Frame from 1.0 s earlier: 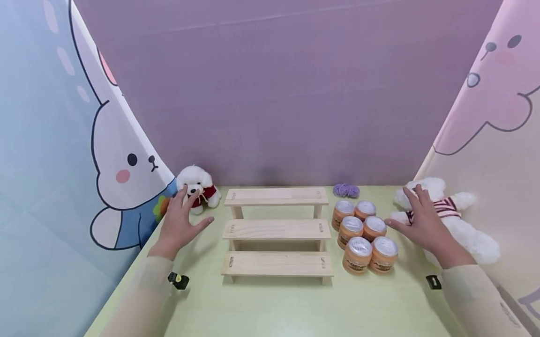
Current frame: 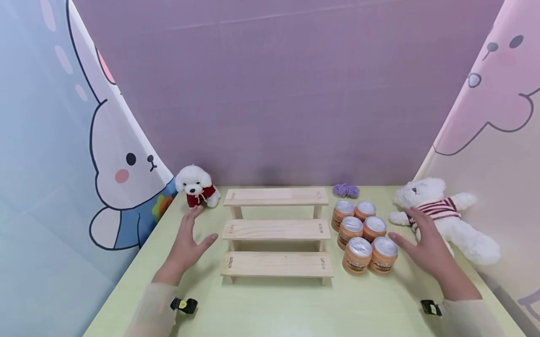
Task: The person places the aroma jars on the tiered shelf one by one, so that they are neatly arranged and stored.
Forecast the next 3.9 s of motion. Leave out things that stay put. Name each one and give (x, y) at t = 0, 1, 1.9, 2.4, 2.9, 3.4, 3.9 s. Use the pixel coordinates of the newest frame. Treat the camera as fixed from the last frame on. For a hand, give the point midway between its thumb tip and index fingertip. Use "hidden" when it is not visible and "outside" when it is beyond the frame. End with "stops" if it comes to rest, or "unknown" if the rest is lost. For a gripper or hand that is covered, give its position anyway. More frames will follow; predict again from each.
left hand: (208, 221) (225, 251) (227, 262) stops
right hand: (398, 222) (388, 245) (385, 250) (385, 251) (384, 251) (386, 250) (394, 245)

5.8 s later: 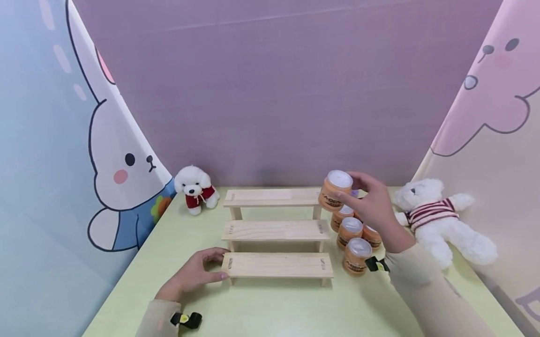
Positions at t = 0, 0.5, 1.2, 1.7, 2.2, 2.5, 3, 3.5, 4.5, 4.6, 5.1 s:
orange aroma jar with clear lid: (335, 190) (313, 186) (297, 186) (290, 185) (273, 184) (262, 184) (256, 185) stops
right hand: (339, 184) (313, 180) (297, 180) (289, 180) (273, 180) (262, 181) (255, 181) (256, 180) (275, 182) (279, 183) (297, 190)

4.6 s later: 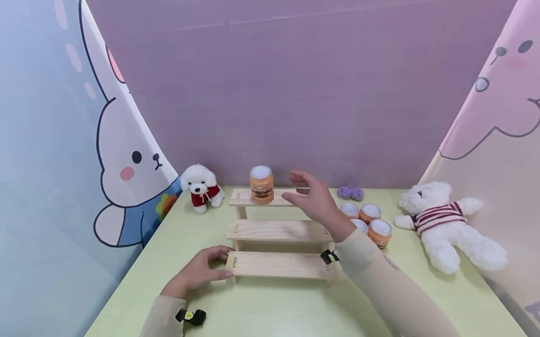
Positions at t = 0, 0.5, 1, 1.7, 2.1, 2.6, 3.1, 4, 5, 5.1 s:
right hand: (285, 183) (303, 190) (321, 201) (339, 219) (346, 227) (360, 235) (363, 244) (362, 255) stops

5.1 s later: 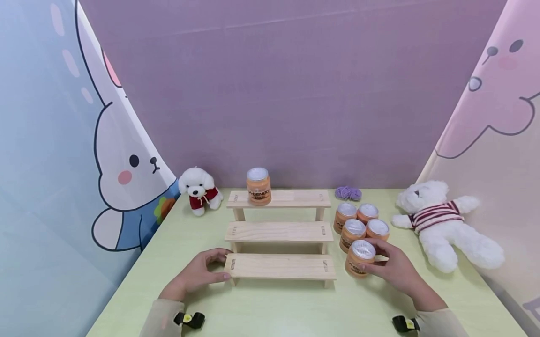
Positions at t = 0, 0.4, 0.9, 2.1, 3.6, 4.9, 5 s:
orange aroma jar with clear lid: (360, 257) (363, 256) (364, 251) (351, 213) (322, 188) (303, 187) (302, 187)
right hand: (360, 254) (362, 252) (365, 247) (353, 207) (324, 181) (305, 181) (303, 181)

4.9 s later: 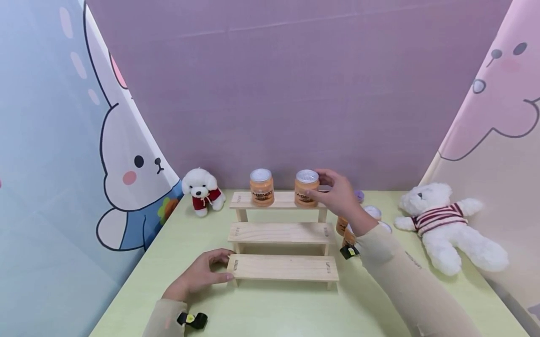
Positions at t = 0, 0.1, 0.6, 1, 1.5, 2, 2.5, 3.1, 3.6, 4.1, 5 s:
right hand: (308, 182) (306, 182) (301, 182) (299, 181) (300, 181) (304, 183) (316, 189) (335, 204) (348, 213) (364, 217) (380, 225)

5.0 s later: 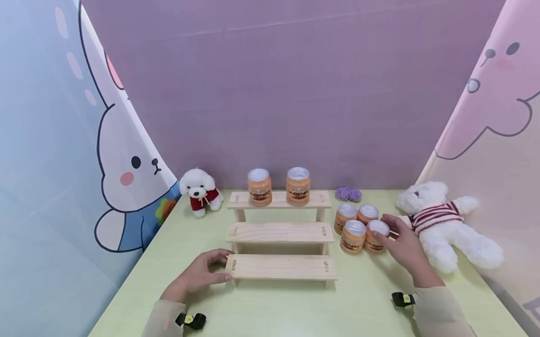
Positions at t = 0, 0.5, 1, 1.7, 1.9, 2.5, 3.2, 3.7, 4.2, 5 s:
orange aroma jar with clear lid: (376, 237) (376, 237) (376, 237) (376, 237) (376, 237) (377, 237) (381, 233) (387, 228) (389, 226) (387, 215)
right hand: (378, 224) (376, 228) (374, 232) (375, 232) (374, 232) (376, 232) (381, 228) (387, 222) (389, 220) (388, 211)

